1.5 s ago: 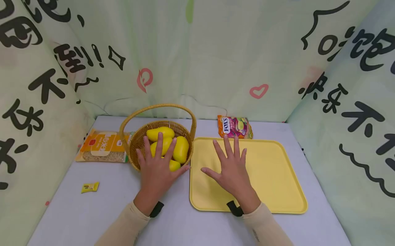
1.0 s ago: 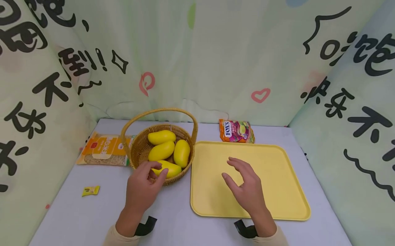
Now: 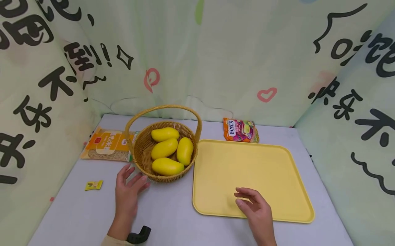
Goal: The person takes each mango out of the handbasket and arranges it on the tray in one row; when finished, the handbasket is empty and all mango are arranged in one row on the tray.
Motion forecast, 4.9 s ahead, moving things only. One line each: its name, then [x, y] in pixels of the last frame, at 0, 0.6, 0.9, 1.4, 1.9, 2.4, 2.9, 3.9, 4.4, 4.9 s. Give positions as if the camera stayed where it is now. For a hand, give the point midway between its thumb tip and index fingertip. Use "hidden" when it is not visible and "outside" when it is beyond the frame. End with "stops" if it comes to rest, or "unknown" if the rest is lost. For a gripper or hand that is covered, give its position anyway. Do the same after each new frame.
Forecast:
yellow mango: [167, 167] [167, 167] [167, 167] [167, 167] [167, 167] [167, 166] [166, 166] [167, 168] [165, 163] [168, 158]
right hand: [242, 193] [237, 190] [227, 176] [196, 157] [172, 160] [165, 165] [166, 168] [165, 169] [164, 164] [164, 156]

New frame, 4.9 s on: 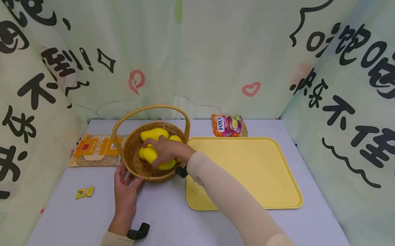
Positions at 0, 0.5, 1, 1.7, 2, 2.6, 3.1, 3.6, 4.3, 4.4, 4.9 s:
yellow mango: [159, 158] [164, 156] [175, 157] [207, 163] [215, 169] [211, 172] [203, 174] [200, 176] stops
right hand: [155, 156] [160, 153] [173, 151] [207, 157] [215, 162] [210, 164] [202, 165] [199, 168] [200, 167] [200, 167] [203, 165]

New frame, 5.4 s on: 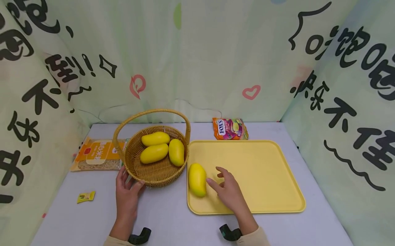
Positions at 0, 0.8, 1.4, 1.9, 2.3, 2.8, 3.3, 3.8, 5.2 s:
right hand: [216, 172] [193, 160] [175, 148] [172, 145] [173, 149] [175, 154] [173, 155] [170, 150] [169, 152]

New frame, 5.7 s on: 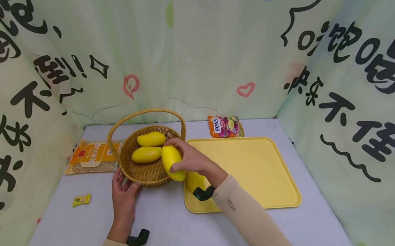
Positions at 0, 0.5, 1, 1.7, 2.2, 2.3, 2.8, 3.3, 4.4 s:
yellow mango: [173, 163] [192, 168] [208, 172] [230, 185] [221, 182] [220, 181] [216, 178] [216, 179] [215, 171]
right hand: [173, 157] [194, 161] [211, 165] [230, 179] [220, 177] [219, 176] [215, 173] [215, 173] [235, 175]

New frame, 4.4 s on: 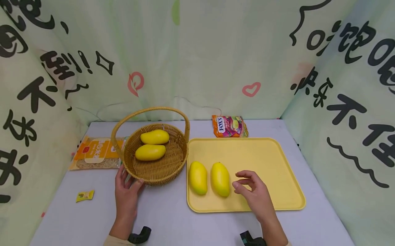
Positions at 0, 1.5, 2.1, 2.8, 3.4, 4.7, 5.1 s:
yellow mango: [150, 152] [150, 152] [149, 154] [158, 160] [160, 161] [172, 160] [181, 163]
right hand: [239, 176] [152, 157] [151, 156] [157, 161] [158, 161] [171, 155] [180, 157]

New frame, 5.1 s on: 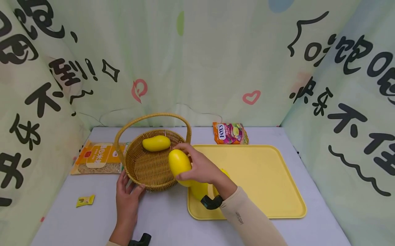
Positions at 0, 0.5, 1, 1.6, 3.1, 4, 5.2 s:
yellow mango: [182, 168] [194, 171] [209, 178] [226, 185] [253, 209] [251, 187] [245, 186]
right hand: [181, 162] [195, 163] [210, 170] [229, 176] [253, 195] [251, 177] [246, 176]

